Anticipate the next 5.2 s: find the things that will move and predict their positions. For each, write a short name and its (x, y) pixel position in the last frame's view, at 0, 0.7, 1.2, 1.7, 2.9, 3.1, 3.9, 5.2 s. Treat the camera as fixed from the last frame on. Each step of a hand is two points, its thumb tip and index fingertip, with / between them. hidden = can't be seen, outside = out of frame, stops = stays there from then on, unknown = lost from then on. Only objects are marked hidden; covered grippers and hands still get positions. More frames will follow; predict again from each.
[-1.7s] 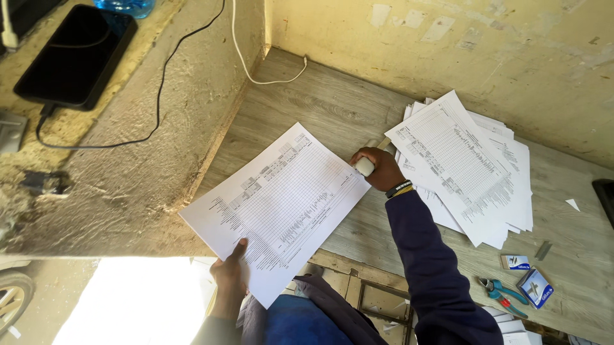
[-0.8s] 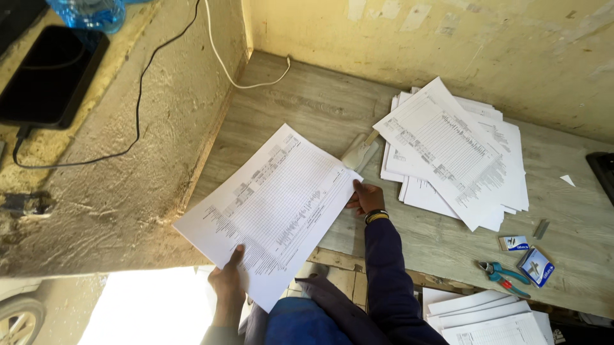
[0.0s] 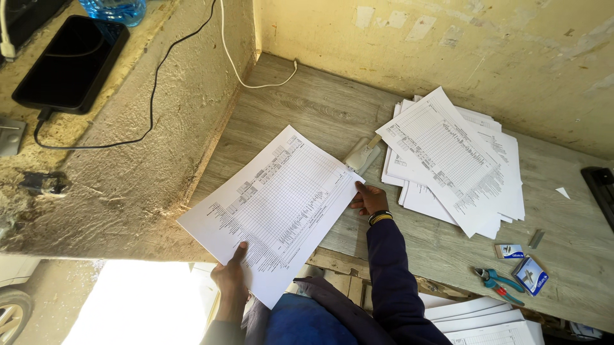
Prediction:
set of printed form sheets: (273, 214) (273, 213) (270, 209) (271, 207) (293, 223) (292, 224) (294, 218) (300, 240)
gray heavy-duty stapler: (363, 155) (364, 149) (361, 157) (363, 163) (355, 166) (354, 167) (361, 162) (365, 161)
left hand: (246, 247)/(241, 256) (248, 247)/(240, 250) (250, 243)/(243, 252) (247, 236)/(238, 243) (265, 257)/(249, 273) (262, 256)/(256, 270) (267, 252)/(262, 264) (270, 271)/(253, 284)
right hand: (356, 185)/(355, 195) (331, 162)/(331, 175) (328, 185)/(321, 186) (313, 176)/(321, 177) (337, 134)/(334, 154) (334, 137)/(333, 157) (307, 181)/(318, 187) (357, 181)/(368, 199)

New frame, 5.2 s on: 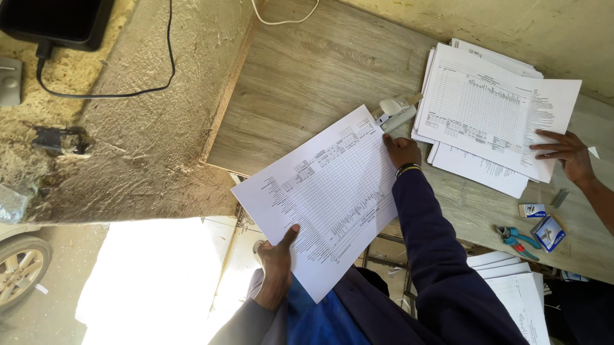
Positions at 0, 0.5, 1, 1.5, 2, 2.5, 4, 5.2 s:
set of printed form sheets: (324, 199) (324, 198) (333, 193) (315, 180) (330, 192) (340, 209) (444, 228) outside
gray heavy-duty stapler: (395, 115) (395, 115) (395, 113) (394, 111) (407, 114) (395, 116) (364, 84) (364, 84)
left hand: (298, 232)/(277, 242) (301, 231)/(274, 257) (300, 230)/(275, 238) (301, 229)/(290, 230) (298, 231)/(291, 233) (287, 231)/(281, 231) (292, 190)/(269, 191) (311, 188)/(314, 185)
right hand: (384, 138)/(395, 157) (383, 137)/(391, 155) (365, 107)/(354, 115) (348, 129)/(337, 132) (363, 105)/(357, 113) (404, 120)/(401, 117) (436, 234)/(407, 219) outside

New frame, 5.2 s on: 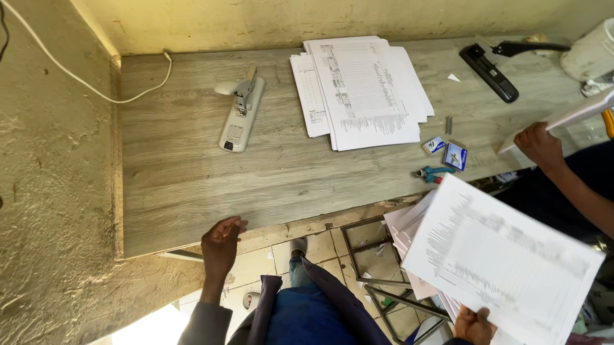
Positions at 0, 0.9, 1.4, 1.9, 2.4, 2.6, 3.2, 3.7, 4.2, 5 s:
set of printed form sheets: (504, 261) (437, 215) stops
gray heavy-duty stapler: (242, 113) (242, 113) (242, 113) (244, 107) (242, 93) (233, 98) stops
set of printed form sheets: (360, 89) (360, 89) (361, 86) (362, 84) (364, 92) (345, 118) (305, 180) (322, 189) (340, 209) (283, 168)
left hand: (239, 228)/(241, 222) (224, 220)/(226, 217) (222, 219)/(224, 219) (250, 164)/(241, 145) (255, 137)/(251, 127) (275, 140)/(280, 147) (240, 211)/(270, 210) (308, 229)/(307, 218) (302, 248)/(301, 231) (212, 200)/(211, 197)
right hand: (483, 302)/(500, 301) (349, 175)/(362, 166) (338, 153)/(348, 129) (360, 140)/(363, 121) (359, 125)/(362, 123) (331, 158)/(329, 151) (287, 234)/(284, 226) (330, 293)/(321, 297) (387, 249)/(391, 238) (353, 172)/(348, 179)

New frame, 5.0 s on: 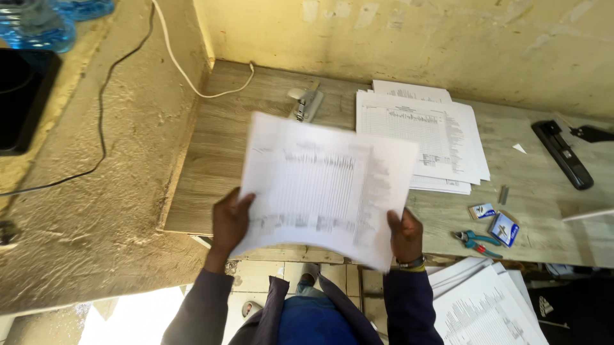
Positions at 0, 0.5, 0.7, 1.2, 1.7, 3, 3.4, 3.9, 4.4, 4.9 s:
set of printed form sheets: (326, 192) (329, 189) (327, 187) (320, 191) (313, 181) (320, 190) (320, 188) (320, 177) stops
left hand: (256, 202)/(255, 199) (262, 202)/(249, 193) (256, 193)/(247, 188) (251, 207)/(239, 199) (251, 225)/(249, 227) (251, 190)/(238, 180) (255, 197)/(244, 183) (258, 184)/(249, 177) (258, 190)/(250, 184) (258, 193)/(248, 184)
right hand: (393, 215)/(386, 221) (410, 215)/(407, 211) (411, 200)/(408, 196) (405, 208)/(404, 204) (383, 235)/(384, 233) (407, 199)/(409, 214) (403, 199)/(402, 187) (407, 194)/(406, 188) (392, 200)/(389, 200) (392, 199)/(389, 193)

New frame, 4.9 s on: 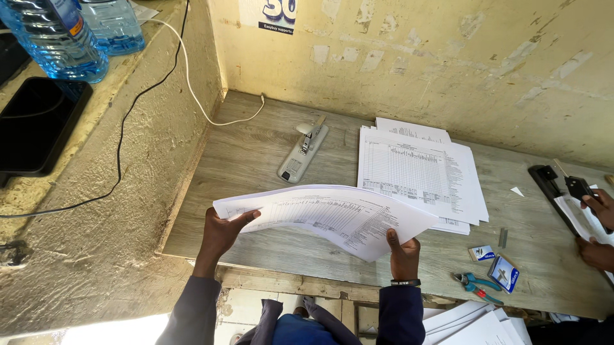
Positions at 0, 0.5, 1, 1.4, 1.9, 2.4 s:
set of printed form sheets: (324, 214) (323, 215) (312, 213) (271, 236) (294, 254) (303, 267)
left hand: (260, 223)/(251, 213) (262, 223)/(254, 213) (254, 224)/(250, 228) (235, 265)/(230, 276) (232, 301)/(243, 296) (278, 247)/(272, 242)
right hand: (392, 235)/(389, 229) (379, 240)/(378, 236) (376, 238)/(374, 241) (358, 226)/(334, 221) (331, 294)/(331, 277) (345, 267)/(341, 261)

